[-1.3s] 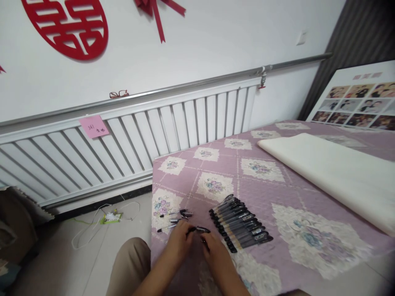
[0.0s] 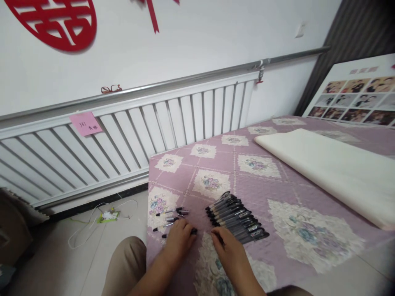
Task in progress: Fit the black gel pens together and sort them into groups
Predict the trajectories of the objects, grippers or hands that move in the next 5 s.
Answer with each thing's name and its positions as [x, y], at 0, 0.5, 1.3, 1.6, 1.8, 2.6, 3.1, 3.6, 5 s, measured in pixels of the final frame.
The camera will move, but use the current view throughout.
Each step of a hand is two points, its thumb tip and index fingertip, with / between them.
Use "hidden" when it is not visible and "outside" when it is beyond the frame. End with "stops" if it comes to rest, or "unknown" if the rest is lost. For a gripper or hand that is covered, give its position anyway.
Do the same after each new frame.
black gel pen: [179, 234] [169, 223] stops
black gel pen: [250, 240] [250, 240] [249, 245] [249, 247] [249, 250] [210, 254] [196, 249] [199, 248] [195, 247]
clear pen cap with black clip: [193, 232] [182, 219] [179, 221] stops
clear pen cap with black clip: [262, 236] [262, 236] [262, 241] [260, 246] [258, 248] [226, 245] [206, 244] [213, 238] hidden
left hand: [192, 234]/[194, 230] [182, 223]/[185, 217] [235, 247]/[236, 247] [233, 254]/[237, 250] [232, 253]/[237, 249] [202, 257]/[207, 254] [195, 253]/[202, 248] [198, 252]/[205, 253] [194, 250]/[200, 247]
right hand: [213, 233]/[210, 234] [235, 229]/[231, 227] [269, 238]/[268, 233] [267, 239]/[265, 242] [264, 239]/[262, 245] [213, 245]/[216, 256] [197, 243]/[197, 245] [209, 235]/[208, 239] [202, 244]/[199, 240]

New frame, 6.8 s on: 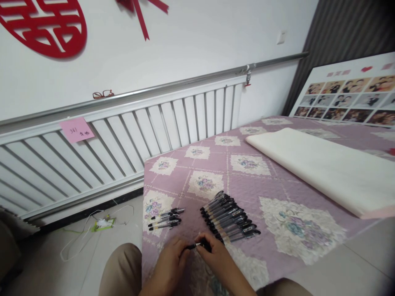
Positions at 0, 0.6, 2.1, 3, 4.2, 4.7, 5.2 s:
black gel pen: [189, 247] [189, 246] [187, 258] [191, 255] [172, 252] [169, 232] [169, 230]
clear pen cap with black clip: hidden hidden hidden [195, 256] [188, 244] [183, 227] [182, 226]
left hand: [188, 250]/[194, 249] [190, 249]/[197, 244] [185, 243]/[190, 243] [186, 244]/[191, 244] [186, 247]/[188, 243] [182, 229]/[183, 225] [180, 228]/[182, 218]
right hand: [199, 246]/[195, 244] [199, 242]/[195, 241] [199, 243]/[196, 237] [202, 260]/[193, 250] [203, 244]/[200, 246] [205, 244]/[202, 246] [211, 241]/[207, 243]

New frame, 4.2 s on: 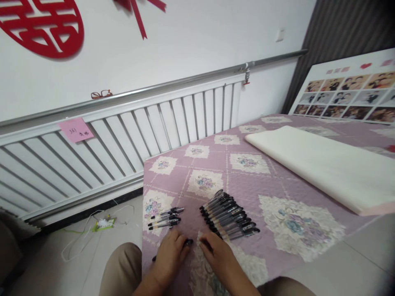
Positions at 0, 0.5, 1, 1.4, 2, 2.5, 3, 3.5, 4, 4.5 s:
black gel pen: [172, 251] [168, 231] [169, 229] stops
black gel pen: [239, 235] [239, 235] [239, 235] [236, 238] [235, 242] [201, 252] [196, 251] [200, 251] [196, 247] [186, 245]
clear pen cap with black clip: [188, 243] [182, 226] stops
clear pen cap with black clip: [252, 231] [252, 231] [252, 231] [248, 233] [244, 239] [210, 247] [213, 243] [216, 238] [220, 234] [195, 241]
left hand: [186, 246]/[188, 242] [182, 228]/[183, 224] [180, 227]/[182, 217] [212, 245]/[218, 242] [223, 251]/[225, 251] [194, 258]/[199, 257] [193, 256]/[198, 251] [196, 256]/[201, 253] [194, 252]/[200, 245] [185, 250]/[190, 242]
right hand: [202, 242]/[200, 245] [205, 242]/[202, 245] [210, 240]/[206, 242] [254, 229]/[252, 223] [251, 235]/[247, 231] [213, 238]/[213, 246] [203, 244]/[202, 250] [206, 243]/[205, 249] [223, 230]/[221, 232] [202, 242]/[199, 245]

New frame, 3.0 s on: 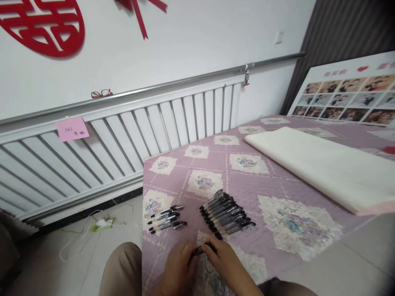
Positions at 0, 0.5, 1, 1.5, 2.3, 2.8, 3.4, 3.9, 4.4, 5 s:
black gel pen: [196, 251] [200, 250] [196, 247] [186, 245] [190, 252] [191, 250] [190, 251] [190, 251] [190, 251] [192, 246]
clear pen cap with black clip: [213, 242] [216, 238] [220, 233] [196, 241] stops
left hand: [193, 256]/[198, 251] [196, 256]/[201, 253] [194, 252]/[200, 245] [185, 250]/[190, 242] [190, 255]/[194, 252] [190, 253]/[193, 251] [189, 253]/[193, 252] [189, 254]/[193, 251] [190, 254]/[193, 252] [189, 252]/[194, 244]
right hand: [203, 243]/[202, 249] [206, 242]/[205, 249] [223, 229]/[221, 232] [202, 242]/[199, 245] [196, 246]/[199, 257] [197, 250]/[196, 248] [197, 249]/[197, 250] [197, 248]/[197, 250] [197, 249]/[196, 251] [205, 239]/[203, 237]

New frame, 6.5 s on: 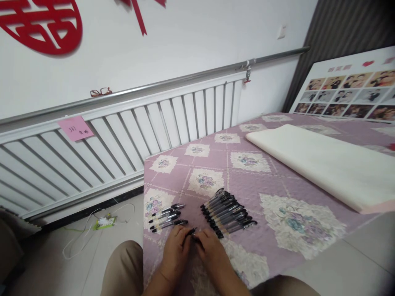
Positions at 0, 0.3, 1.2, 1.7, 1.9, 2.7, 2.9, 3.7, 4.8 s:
black gel pen: [191, 233] [194, 236] [188, 240] [173, 234] [169, 233] hidden hidden hidden [162, 238]
black gel pen: [238, 228] [238, 228] [238, 228] [238, 228] [238, 228] [238, 228] [238, 228] [238, 228] [236, 241]
clear pen cap with black clip: [197, 239] [197, 239] [199, 242] [183, 233] [180, 230] [174, 226] stops
clear pen cap with black clip: [251, 223] [251, 223] [251, 223] [251, 223] [251, 223] [251, 223] [251, 223] [251, 223] [242, 239]
left hand: [188, 235]/[193, 230] [191, 239]/[196, 234] [194, 242]/[197, 239] [180, 234]/[183, 229] [178, 232]/[180, 227] [172, 229]/[172, 223] [172, 231]/[172, 223] [171, 232]/[169, 227] [224, 248]/[227, 243]
right hand: [200, 241]/[193, 240] [212, 234]/[208, 236] [214, 234]/[210, 235] [213, 235]/[209, 236] [213, 235]/[210, 237] [214, 234]/[211, 235] [220, 231]/[216, 231] [234, 226]/[231, 224] [251, 232]/[246, 226]

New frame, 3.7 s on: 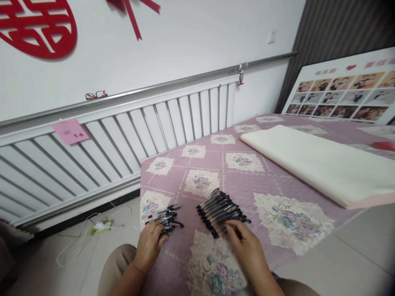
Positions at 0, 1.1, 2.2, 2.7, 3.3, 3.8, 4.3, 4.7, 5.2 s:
black gel pen: [231, 228] [230, 240] [193, 248] [192, 247] [182, 246] [183, 253] stops
clear pen cap with black clip: [246, 221] [236, 237] [200, 245] [216, 233] [196, 239] [198, 231] stops
left hand: [166, 233]/[165, 229] [219, 248]/[222, 242] [193, 252]/[198, 248] [191, 251]/[197, 247] [179, 251]/[185, 245] [180, 257]/[187, 252] stops
right hand: [227, 225]/[225, 224] [244, 230]/[240, 225] [199, 240]/[198, 238] [210, 232]/[209, 232] [199, 243]/[194, 238] [190, 245]/[194, 255] stops

